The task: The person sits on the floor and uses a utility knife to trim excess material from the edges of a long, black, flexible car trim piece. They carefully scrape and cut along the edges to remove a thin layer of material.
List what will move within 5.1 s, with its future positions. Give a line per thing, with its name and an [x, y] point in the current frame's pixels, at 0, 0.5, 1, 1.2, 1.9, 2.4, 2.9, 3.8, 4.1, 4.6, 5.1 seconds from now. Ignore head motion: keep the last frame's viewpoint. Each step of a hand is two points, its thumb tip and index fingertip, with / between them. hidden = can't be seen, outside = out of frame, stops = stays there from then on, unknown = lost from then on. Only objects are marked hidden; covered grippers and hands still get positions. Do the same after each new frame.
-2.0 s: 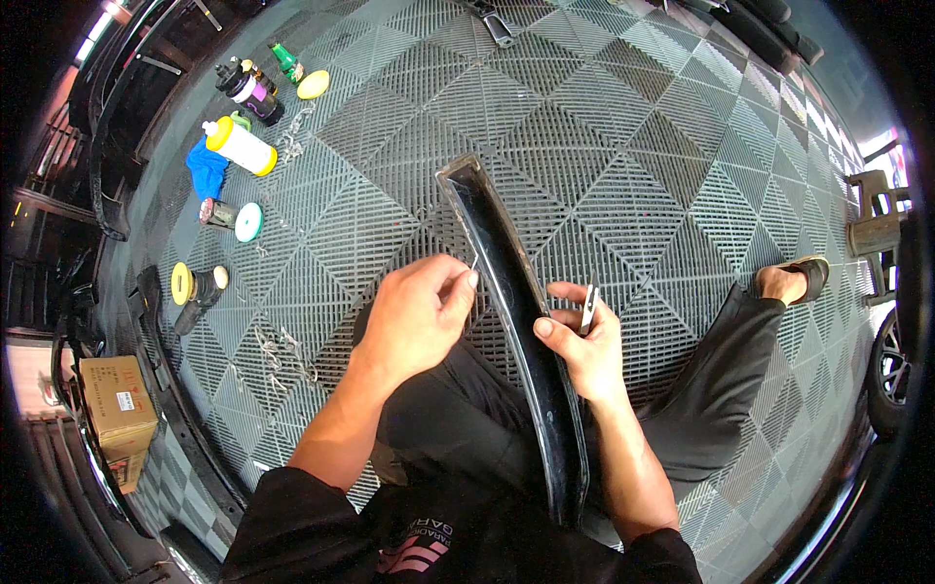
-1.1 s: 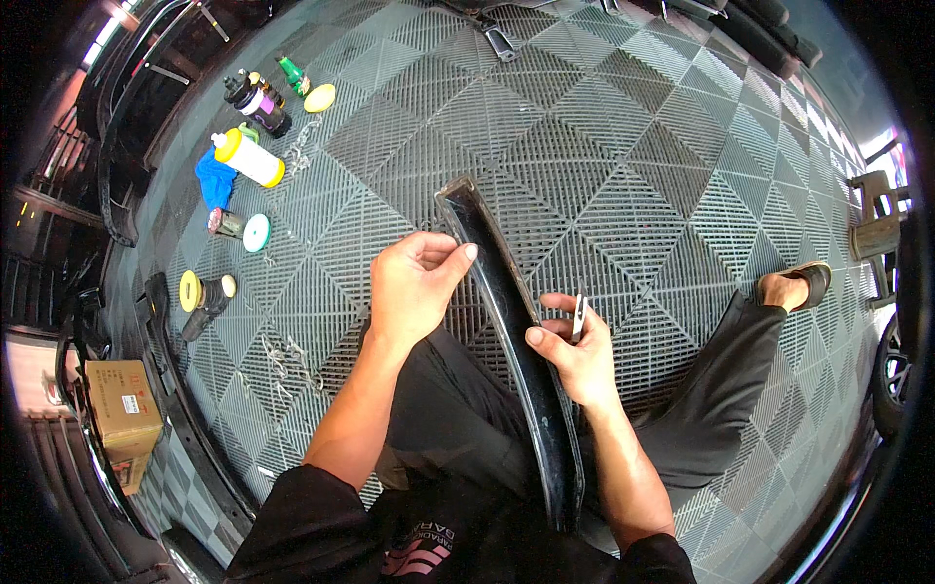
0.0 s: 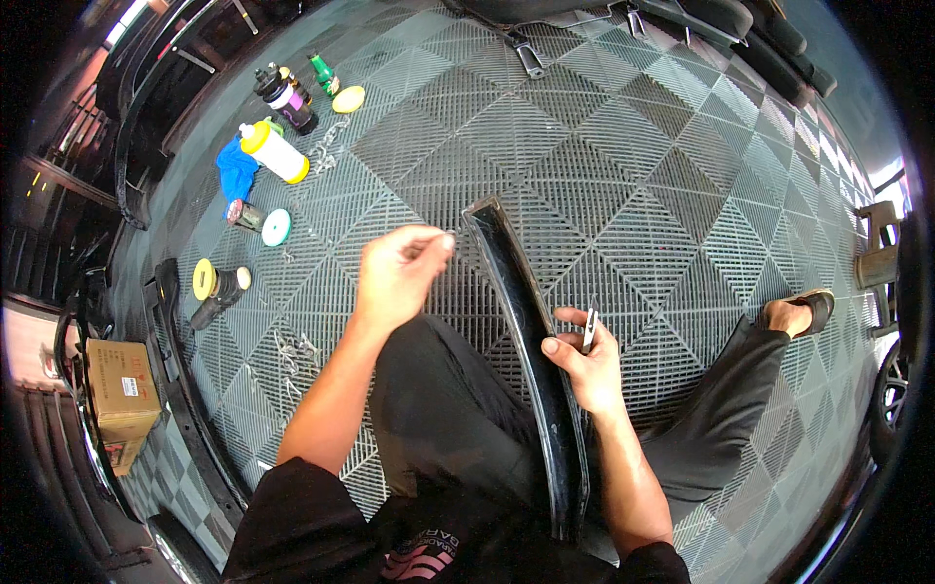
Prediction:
long black car trim piece: [542, 359] [538, 359] [539, 345] [579, 328] [619, 286] [624, 294] [583, 276] [543, 223] [542, 209] stops
silver utility knife: [590, 330] [583, 330] [586, 320] [617, 297] [645, 202] [639, 188] [600, 180] [580, 115] [525, 106] [506, 120] [486, 128]
left hand: [445, 239]/[446, 238] [473, 248]/[468, 254] [427, 251]/[421, 256] [340, 288]/[338, 298] [399, 549]/[430, 532] outside [485, 402]/[510, 373] [511, 197]/[565, 202] [517, 201]/[566, 204] [519, 190]/[552, 204] [534, 191]/[558, 209]
right hand: [544, 343]/[561, 313] [538, 344]/[554, 316] [545, 333]/[559, 307] [583, 310]/[589, 293] [621, 204]/[600, 226] [621, 197]/[597, 219] [574, 178]/[553, 199] [578, 124]/[575, 122] [530, 115]/[527, 115] [518, 127]/[511, 111] [501, 133]/[495, 120]

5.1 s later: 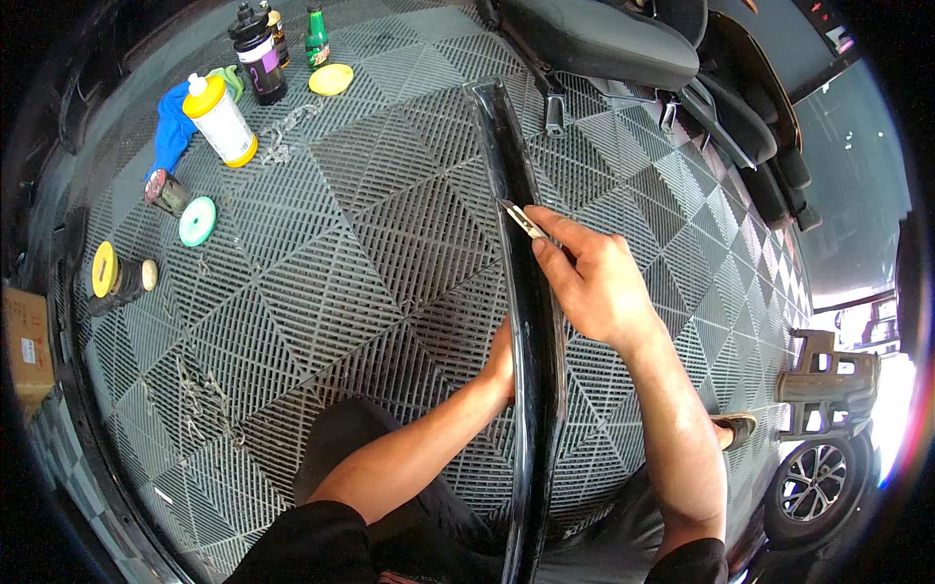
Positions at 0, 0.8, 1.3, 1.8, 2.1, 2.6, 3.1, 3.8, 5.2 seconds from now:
silver utility knife: [527, 225] [527, 226] [530, 224] [528, 221] [528, 230] [537, 262] [543, 306] [548, 366] [538, 233]
left hand: [538, 303]/[557, 329] [539, 301]/[557, 327] [548, 307]/[561, 329] [551, 308]/[564, 326] [550, 307]/[565, 324] [549, 302]/[566, 306] [556, 314]/[560, 310] [545, 313]/[555, 317] [550, 300]/[564, 298]
right hand: [549, 245]/[540, 215] [545, 246]/[536, 219] [548, 245]/[540, 216] [549, 244]/[538, 213] [551, 258]/[539, 226] [558, 292]/[547, 255] [562, 337]/[552, 297] [564, 399]/[559, 353] [555, 260]/[548, 225]

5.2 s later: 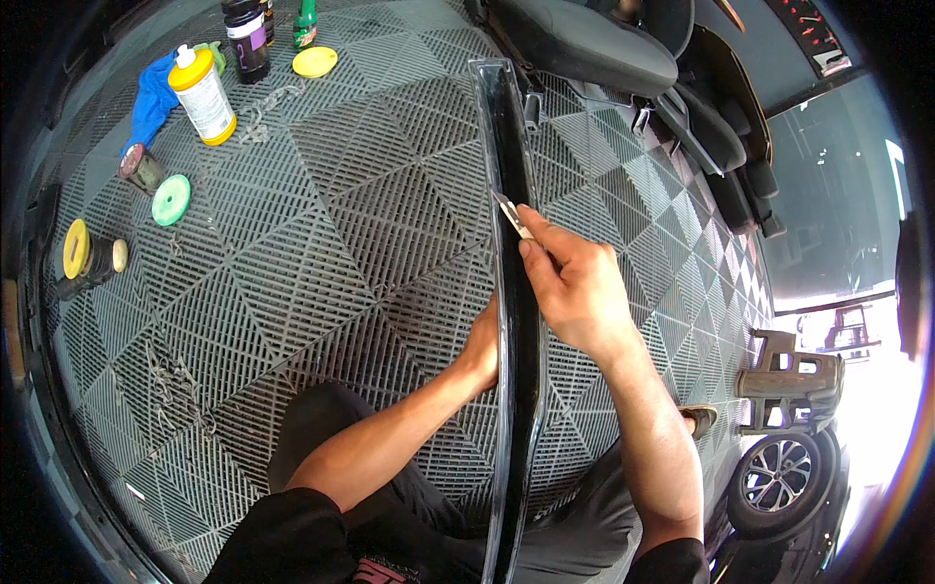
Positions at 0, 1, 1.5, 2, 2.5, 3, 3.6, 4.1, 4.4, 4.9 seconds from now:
long black car trim piece: [520, 310] [516, 318] [513, 313] [512, 316] [509, 317] [509, 318] [507, 323] stops
silver utility knife: [517, 222] [522, 288] [522, 351] [516, 378] [513, 406] [510, 441] [507, 478] [535, 368] [546, 322] [561, 320]
left hand: [522, 287]/[534, 286] [532, 299]/[537, 298] [517, 307]/[522, 311] [504, 295]/[521, 304] [505, 297]/[522, 306] [507, 295]/[520, 303] [507, 296]/[521, 315] [506, 299]/[524, 307] [525, 309]/[531, 314] [494, 272]/[504, 277]
right hand: [533, 247]/[526, 214] [538, 318]/[532, 280] [540, 382]/[533, 342] [531, 410]/[528, 369] [526, 434]/[523, 394] [522, 469]/[519, 428] [520, 503]/[517, 466] [545, 400]/[547, 361] [536, 344]/[550, 303] [520, 337]/[546, 342]

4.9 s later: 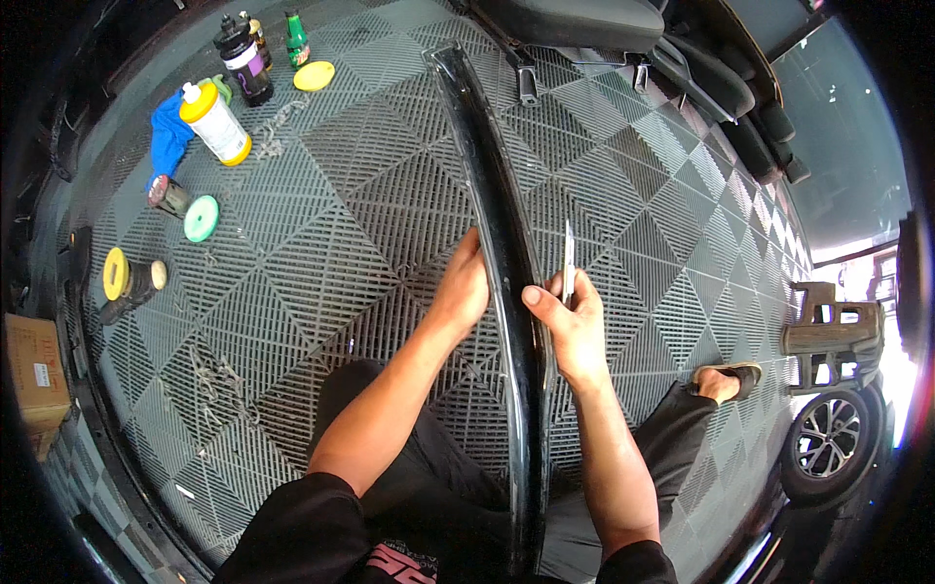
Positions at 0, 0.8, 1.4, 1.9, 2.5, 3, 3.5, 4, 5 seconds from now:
long black car trim piece: [516, 285] [500, 308] [490, 303] [485, 306] [486, 304] [485, 304] [483, 309] [493, 307] [485, 308]
silver utility knife: [568, 272] [559, 278] [550, 267] [545, 270] [549, 268] [546, 268] [537, 267] [551, 270] [538, 266]
left hand: [499, 235]/[512, 239] [444, 195]/[437, 210] [451, 186]/[438, 204] [434, 197]/[426, 211] [415, 199]/[419, 208] [441, 200]/[434, 212] [427, 207]/[422, 220] [407, 223]/[411, 230] [442, 228]/[431, 236]
right hand: [527, 292]/[557, 296] [509, 297]/[545, 303] [500, 289]/[532, 295] [497, 291]/[529, 297] [498, 291]/[531, 296] [496, 291]/[527, 296] [490, 293]/[526, 298] [500, 291]/[533, 296] [491, 292]/[526, 295]

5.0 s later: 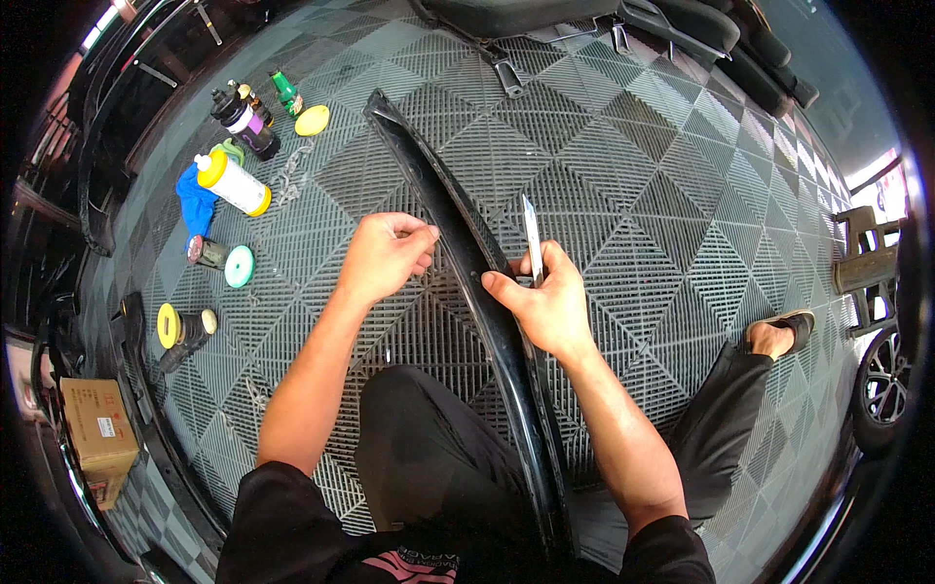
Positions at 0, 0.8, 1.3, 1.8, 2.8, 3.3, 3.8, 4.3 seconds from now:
long black car trim piece: [489, 295] [492, 296] [489, 295] [488, 298] [486, 298] [487, 299] [461, 291] [452, 259]
silver utility knife: [533, 245] [535, 246] [533, 244] [529, 248] [526, 248] [527, 247] [513, 252] [462, 263]
left hand: [437, 229]/[432, 239] [413, 258]/[415, 254] [472, 315]/[465, 323] [484, 365]/[476, 365] [482, 356]/[473, 359] [436, 327]/[438, 348] [377, 187]/[443, 174] [405, 170]/[435, 179]
right hand: [491, 279]/[528, 276] [492, 278]/[529, 277] [489, 277]/[528, 277] [488, 279]/[526, 278] [485, 280]/[524, 278] [485, 280]/[525, 279] [469, 286]/[504, 283] [478, 288]/[470, 247]

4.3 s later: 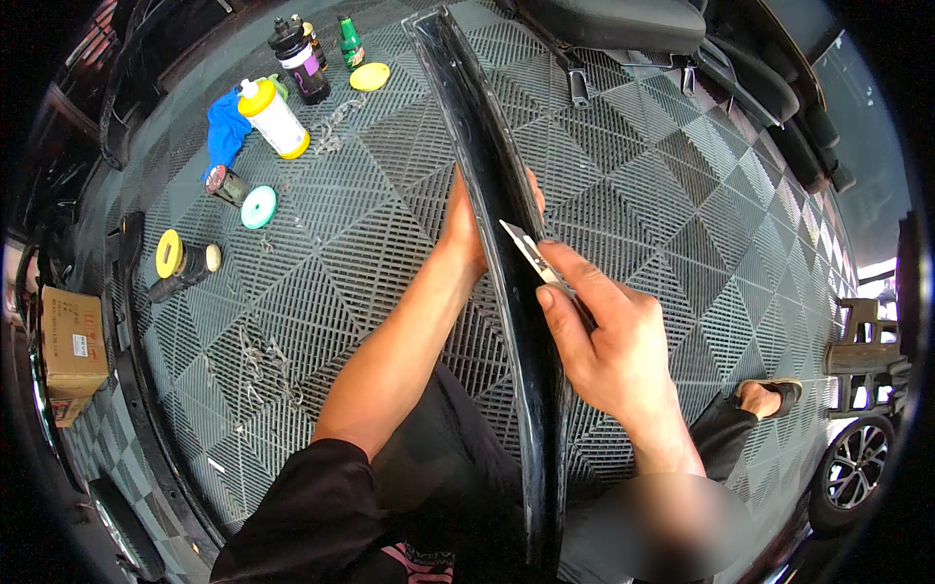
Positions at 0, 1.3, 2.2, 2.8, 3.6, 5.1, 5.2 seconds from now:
long black car trim piece: [513, 255] [516, 248] [514, 251] [510, 253] [505, 254] stops
silver utility knife: [542, 264] [517, 263] [522, 309] [524, 350] [544, 369] [528, 371] [530, 365]
left hand: [488, 151]/[514, 169] [489, 141]/[513, 156] [488, 143]/[513, 161] [485, 145]/[506, 165] [477, 140]/[497, 163] stops
right hand: [553, 294]/[555, 251] [537, 300]/[531, 252] [548, 347]/[537, 299] [547, 388]/[539, 338] [561, 409]/[555, 364] [556, 404]/[548, 362] [554, 402]/[545, 359]

